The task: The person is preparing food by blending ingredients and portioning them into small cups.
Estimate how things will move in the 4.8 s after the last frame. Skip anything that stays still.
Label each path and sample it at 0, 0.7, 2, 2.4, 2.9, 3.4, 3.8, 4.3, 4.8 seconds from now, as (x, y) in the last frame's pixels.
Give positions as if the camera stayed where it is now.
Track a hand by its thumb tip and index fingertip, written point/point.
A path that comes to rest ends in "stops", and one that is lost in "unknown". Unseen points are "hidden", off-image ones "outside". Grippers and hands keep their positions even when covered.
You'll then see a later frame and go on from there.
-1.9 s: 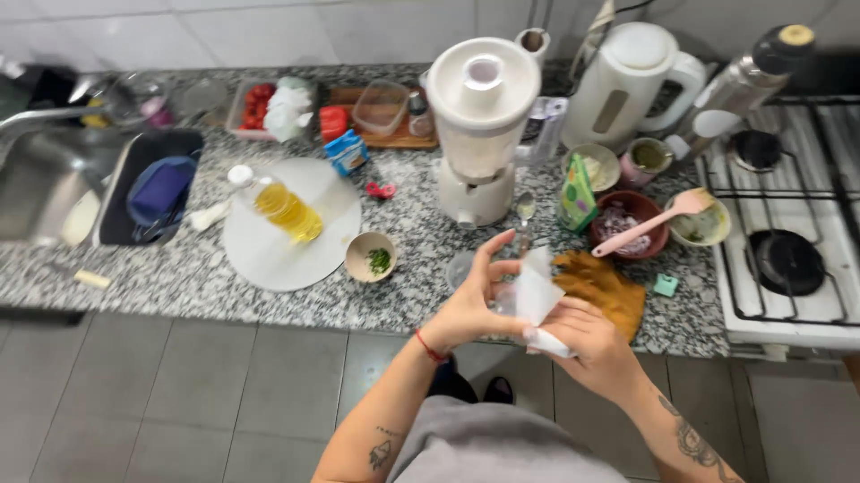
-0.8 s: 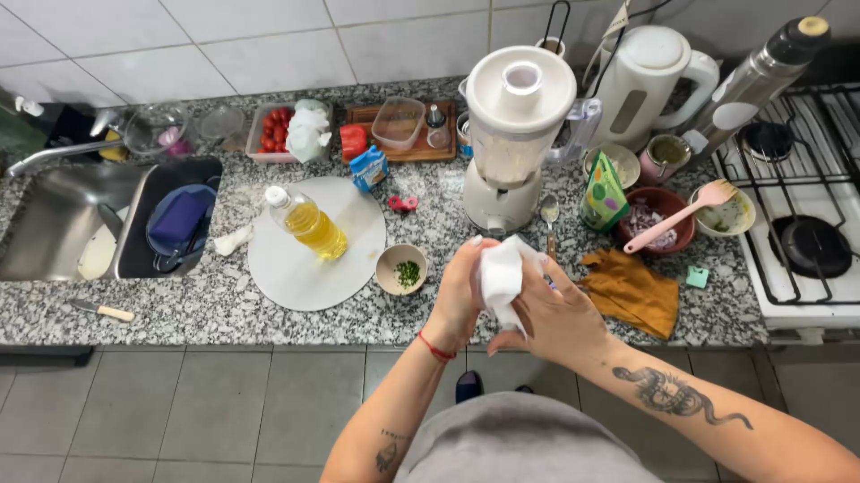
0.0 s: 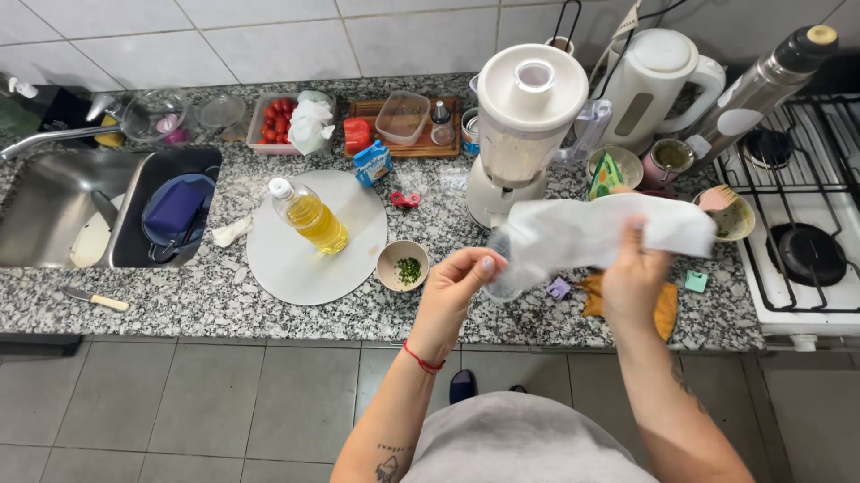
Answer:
white paper towel: (605, 231) (533, 290) (453, 324) (418, 313) (428, 315) (438, 339) (426, 335) (366, 254) (356, 224)
small clear plastic cup: (508, 266) (488, 270) (442, 265) (435, 255) (450, 256) (453, 277) (440, 275) (362, 232) (352, 237)
bottle of yellow oil: (312, 219) (312, 219) (312, 219) (247, 175) (228, 160) stops
small bowl of chopped herbs: (403, 266) (403, 266) (403, 266) (403, 266) (403, 266) (401, 256) (306, 174) stops
left hand: (495, 266)/(506, 266) (503, 307)/(502, 288) (309, 212)/(246, 172) (257, 167)/(210, 145) (237, 150)/(172, 133) (377, 268)/(390, 210) (311, 191)/(277, 136) (311, 203)/(367, 200) (324, 203)/(358, 205)
right hand: (616, 223)/(593, 225) (551, 291)/(541, 263) (442, 288)/(441, 276) (424, 276)/(426, 265) (436, 278)/(439, 267) (442, 300)/(445, 288) (433, 297)/(429, 282) (356, 257)/(368, 232) (339, 237)/(329, 224)

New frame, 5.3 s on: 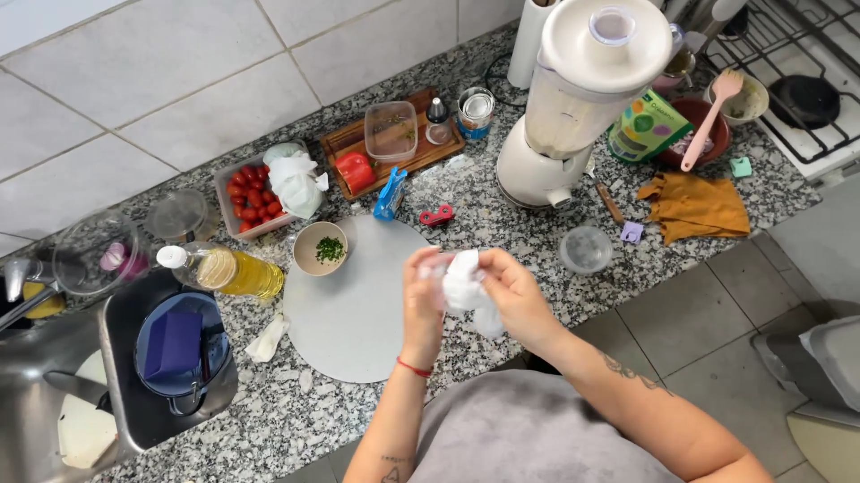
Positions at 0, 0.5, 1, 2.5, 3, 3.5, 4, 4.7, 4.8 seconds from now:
white paper towel: (469, 288) (475, 339) (673, 268) (705, 249) (730, 244) (684, 266) (712, 224) (718, 206) (696, 248)
small clear plastic cup: (441, 279) (428, 311) (388, 323) stops
small clear plastic cup: (585, 250) (585, 250) (585, 250) (600, 266) (615, 265) (636, 255) (625, 252) (626, 254) (635, 263)
left hand: (429, 275)/(433, 249) (417, 315)/(416, 292) (468, 288)/(443, 265) (606, 255)/(632, 243) (616, 245)/(641, 229) (628, 240)/(655, 226) (618, 228)/(634, 222) (627, 279)/(627, 274) (645, 285)/(648, 281)
right hand: (475, 279)/(466, 276) (454, 305)/(466, 316) (613, 273)/(601, 264) (687, 340)/(681, 278) (720, 344)/(693, 265) (730, 333)/(702, 289) (678, 286)/(681, 260) (734, 224)/(761, 204) (708, 303)/(718, 285)

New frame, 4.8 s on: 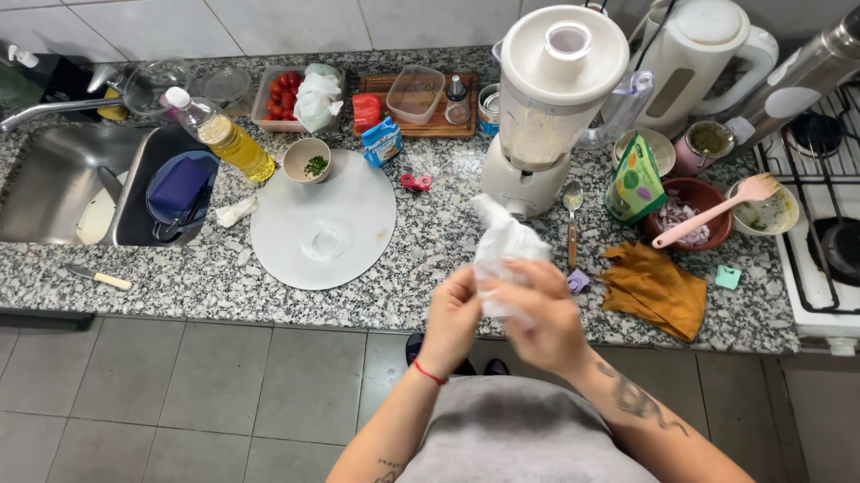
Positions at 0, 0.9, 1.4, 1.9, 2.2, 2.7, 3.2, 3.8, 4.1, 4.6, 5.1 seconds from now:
white paper towel: (505, 255) (520, 257) (529, 261) (544, 269) (549, 272) (557, 276) (525, 282) (520, 257) (513, 254) (536, 251) (626, 219)
small clear plastic cup: (497, 268) (385, 298) (355, 232) (357, 206) stops
small clear plastic cup: hidden (495, 257) (495, 257) (495, 257) (497, 254) (497, 253) (492, 231) (492, 250) (499, 252) (504, 251) (502, 234)
left hand: (484, 285)/(490, 283) (393, 317)/(393, 310) (367, 247)/(370, 241) (485, 291)/(480, 222) (498, 283)/(489, 235) (502, 280)/(487, 235) (489, 247)/(478, 207) (470, 231)/(509, 223) (474, 229)/(517, 229) (517, 275)/(505, 225) (477, 252)/(484, 247)
right hand: (498, 310)/(497, 289) (502, 209)/(521, 217) (504, 214)/(534, 217) (542, 264)/(562, 236) (490, 280)/(493, 274) (493, 279)/(495, 271) (518, 252)/(518, 246) (495, 284)/(502, 257) (483, 321)/(498, 258) (536, 272)/(528, 245) (586, 246)/(609, 229)

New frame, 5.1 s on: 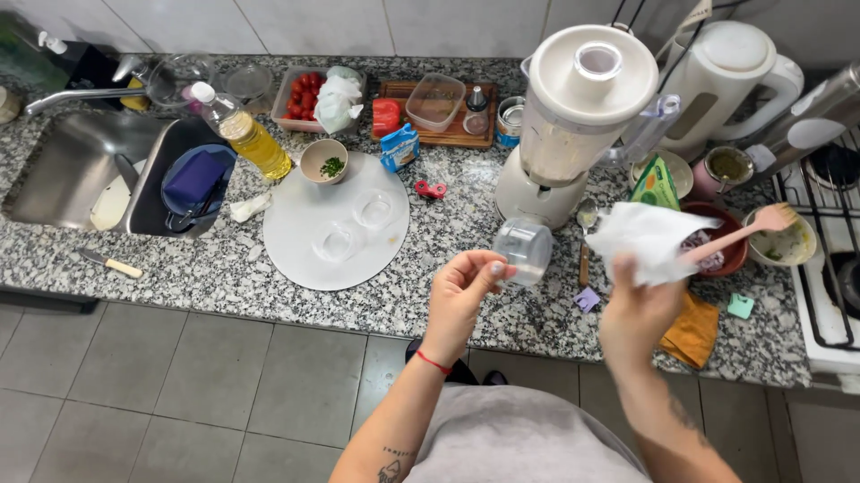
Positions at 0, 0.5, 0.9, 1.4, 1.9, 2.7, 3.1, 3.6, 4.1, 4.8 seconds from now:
white paper towel: (648, 241) (555, 245) (525, 276) (560, 289) (464, 287) (463, 279) stops
small clear plastic cup: (523, 250) (517, 256) (502, 249) (394, 256) (384, 248) stops
white blender lid: (593, 72) (593, 72) (593, 72) (593, 72) (593, 72) (611, 77) (595, 92) (459, 142) (449, 219) (464, 211)
clear blender jar: (563, 141) (563, 141) (563, 141) (563, 141) (563, 141) (563, 141) (577, 147) (571, 81) stops
metal spoon with wooden handle: (586, 243) (586, 243) (586, 243) (586, 243) (586, 243) (586, 243) (586, 243) (586, 243) (594, 199) (611, 114)
left hand: (495, 265)/(502, 261) (513, 284)/(511, 271) (489, 298)/(496, 272) (378, 273)/(387, 260) (424, 297)/(435, 238) (602, 84)/(606, 23) (621, 88)/(617, 55) (488, 123)/(465, 96) (462, 214)/(448, 197) (562, 160)/(525, 98)
right hand: (607, 267)/(632, 251) (559, 268)/(529, 250) (552, 262)/(512, 259) (569, 263)/(556, 258) (462, 272)/(458, 267) (687, 112)/(690, 105) (684, 97)/(647, 121) (611, 213)/(614, 206) (564, 257)/(569, 249) (649, 134)/(651, 99)

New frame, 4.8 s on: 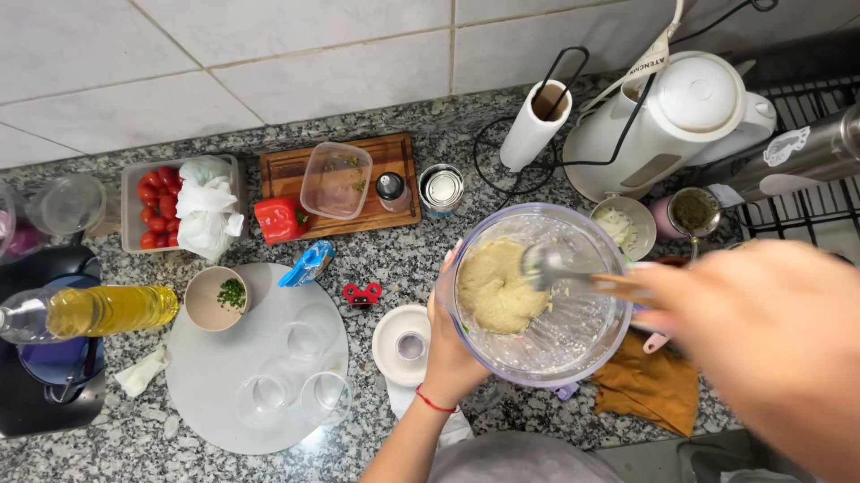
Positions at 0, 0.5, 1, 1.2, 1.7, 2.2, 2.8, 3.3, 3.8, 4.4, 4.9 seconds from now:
clear blender jar: (535, 295) (546, 296) (543, 289) (541, 287) (543, 289) (545, 292) (547, 297) (547, 296) (564, 316) stops
metal spoon with wooden handle: (591, 278) (521, 302) (531, 277) (534, 269) (535, 277) (535, 284) (534, 282) (645, 271) (700, 287) (771, 316) (832, 341)
left hand: (534, 342)/(465, 256) (523, 322)/(473, 257) (521, 317)/(476, 255) (518, 316)/(473, 257) (518, 317)/(476, 259) (522, 319)/(480, 261) (527, 321)/(484, 259) (543, 345)/(466, 255) (501, 428)/(438, 369) (494, 471)/(460, 422) (494, 430)/(452, 377)
right hand: (655, 327)/(650, 272) (581, 322)/(562, 295) (554, 303)/(545, 286) (585, 307)/(578, 291) (570, 315)/(548, 294) (593, 321)/(580, 303) (590, 315)/(585, 304) (721, 261)/(698, 243) outside/(807, 277) outside (808, 428)/(785, 390)

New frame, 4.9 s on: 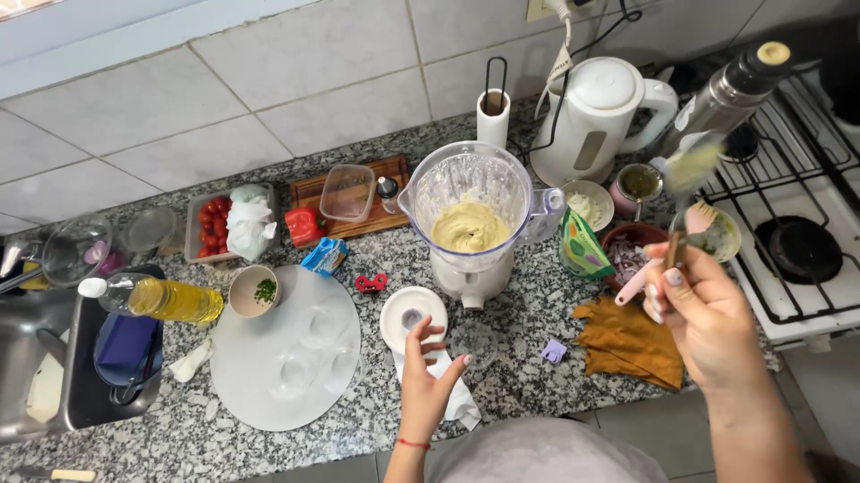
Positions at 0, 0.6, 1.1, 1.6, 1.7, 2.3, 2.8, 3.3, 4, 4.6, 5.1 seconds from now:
clear blender jar: (469, 204) (471, 190) (471, 198) (476, 188) (462, 163) (283, 401) outside outside outside (115, 458) (137, 435)
metal spoon with wooden handle: (680, 215) (581, 146) (562, 127) (624, 88) (643, 98) (414, 347) (289, 418) outside (151, 454) (173, 417) (218, 423)
left hand: (467, 359)/(429, 318) (499, 268)/(436, 224) (493, 265)/(433, 217) (492, 279)/(434, 229) (480, 284)/(414, 239) (355, 441)/(377, 386) outside outside outside outside outside/(137, 473)
right hand: (669, 276)/(651, 254) (541, 206)/(569, 178) (542, 202)/(563, 171) (565, 212)/(599, 175) (567, 222)/(615, 200) (395, 406)/(394, 373) (328, 390)/(321, 379) outside (208, 472)/(162, 454) (216, 424)/(190, 410) (237, 420)/(235, 413)

